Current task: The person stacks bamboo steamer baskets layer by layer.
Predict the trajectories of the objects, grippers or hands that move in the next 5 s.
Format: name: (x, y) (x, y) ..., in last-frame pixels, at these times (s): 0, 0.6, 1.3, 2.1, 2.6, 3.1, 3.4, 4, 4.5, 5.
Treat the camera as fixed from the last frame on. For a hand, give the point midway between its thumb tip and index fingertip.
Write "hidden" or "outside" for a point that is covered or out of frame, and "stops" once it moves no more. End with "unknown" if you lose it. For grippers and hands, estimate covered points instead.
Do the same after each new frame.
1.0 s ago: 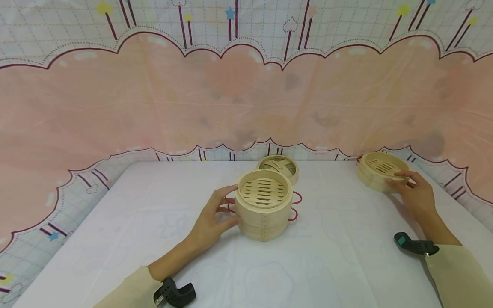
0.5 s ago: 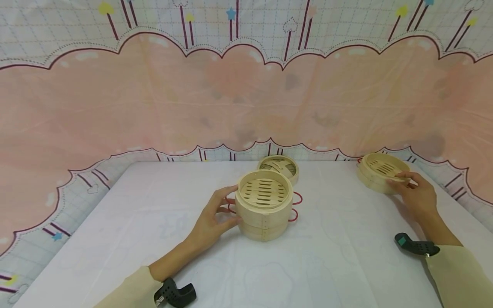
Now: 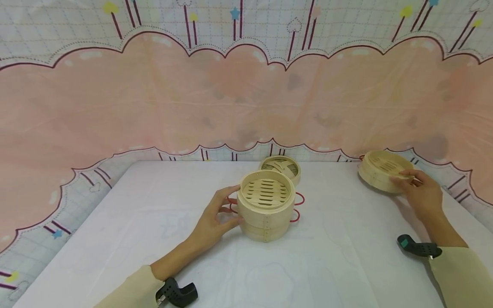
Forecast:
bamboo steamer basket with red handles: (385, 171) (376, 158) (364, 152) (350, 149) (340, 151) (329, 153) (322, 155) (311, 164) (304, 167) (298, 167)
right hand: (390, 176) (383, 163) (374, 158) (363, 156) (354, 157) (344, 159) (336, 161) (326, 170) (320, 171) (315, 171)

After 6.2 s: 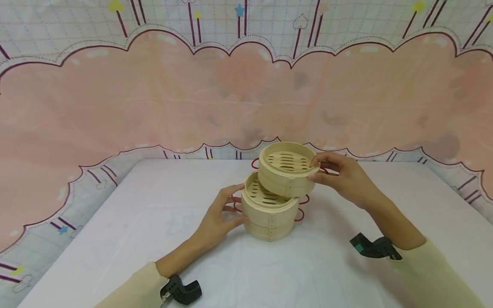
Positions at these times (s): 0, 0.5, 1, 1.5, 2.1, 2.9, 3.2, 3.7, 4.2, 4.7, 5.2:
bamboo steamer basket with red handles: (288, 169) (286, 171) (283, 171) (280, 173) (277, 176) (276, 178) (275, 177) (274, 177) stops
right hand: (304, 171) (303, 173) (301, 174) (299, 175) (299, 180) (297, 184) (296, 183) (295, 184) (292, 186) (291, 184) (289, 187)

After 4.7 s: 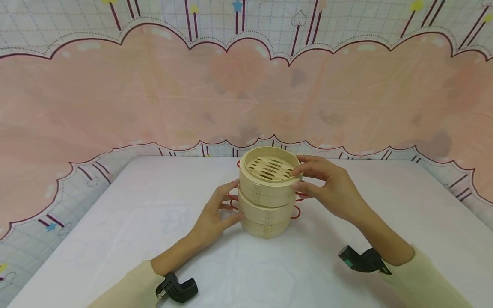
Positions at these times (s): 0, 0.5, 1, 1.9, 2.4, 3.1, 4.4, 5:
left hand: (236, 199) (235, 200) (235, 200) (229, 186) (234, 181) (241, 182) stops

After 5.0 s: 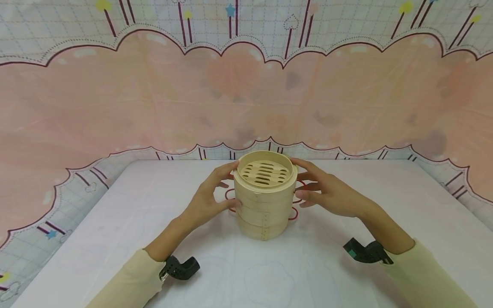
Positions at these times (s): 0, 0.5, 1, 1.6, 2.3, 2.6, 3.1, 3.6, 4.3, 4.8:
left hand: (234, 183) (234, 185) (235, 184) (236, 186) (237, 188) (236, 188) (237, 187) (236, 190) stops
right hand: (286, 178) (286, 178) (285, 176) (287, 176) (287, 175) (288, 175) (300, 160) (301, 162) (294, 170) (290, 181)

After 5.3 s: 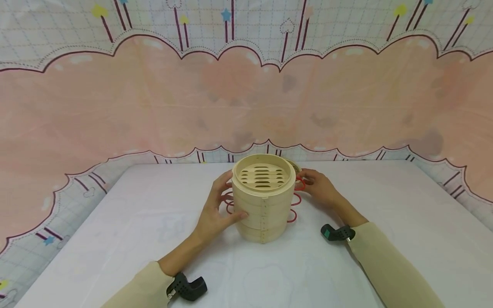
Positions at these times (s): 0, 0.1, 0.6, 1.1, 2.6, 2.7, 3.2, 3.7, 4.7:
woven bamboo steamer lid: (294, 167) (295, 168) (297, 170) (297, 169) (298, 147) (299, 145) (297, 144) (289, 148) (279, 154)
right hand: (290, 183) (290, 183) (292, 184) (295, 179) (311, 153) (312, 151) (311, 150) (304, 154) (295, 161)

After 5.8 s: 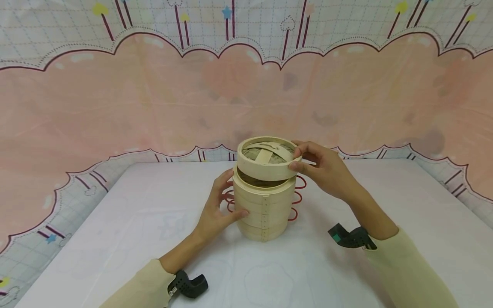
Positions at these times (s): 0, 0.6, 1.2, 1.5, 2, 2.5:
right hand: (287, 164) (284, 167) (284, 168) (284, 169) (284, 172) (283, 175)

